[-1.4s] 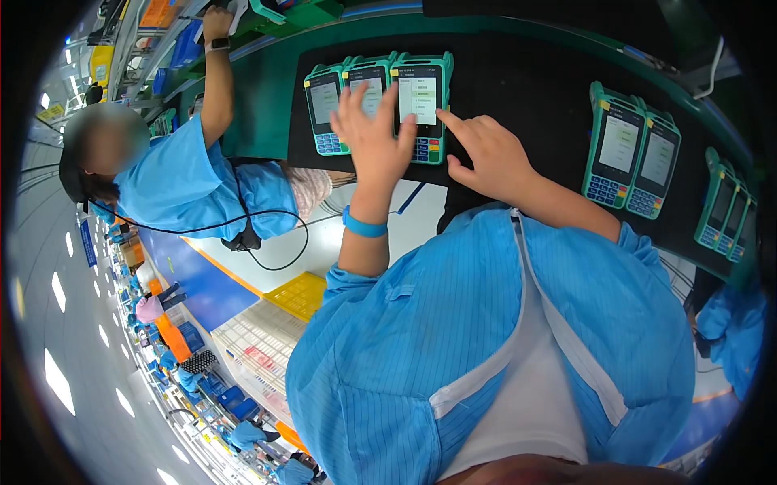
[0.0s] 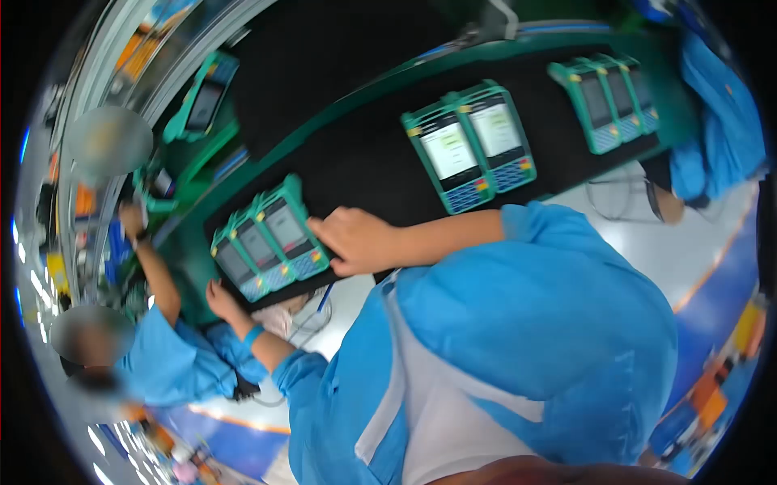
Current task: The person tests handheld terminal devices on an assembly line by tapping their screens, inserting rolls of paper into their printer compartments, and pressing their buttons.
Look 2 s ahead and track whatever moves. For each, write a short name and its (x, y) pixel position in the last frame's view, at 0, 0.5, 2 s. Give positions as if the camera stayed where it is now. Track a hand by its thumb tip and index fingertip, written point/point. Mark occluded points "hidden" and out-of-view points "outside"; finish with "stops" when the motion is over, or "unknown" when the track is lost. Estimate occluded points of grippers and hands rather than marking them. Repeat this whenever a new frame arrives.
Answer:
left hand: (213, 281)/(212, 278) (217, 268)/(215, 276) (222, 258)/(225, 270)
right hand: (339, 261)/(315, 223) (349, 278)/(331, 236) (350, 264)/(349, 257)

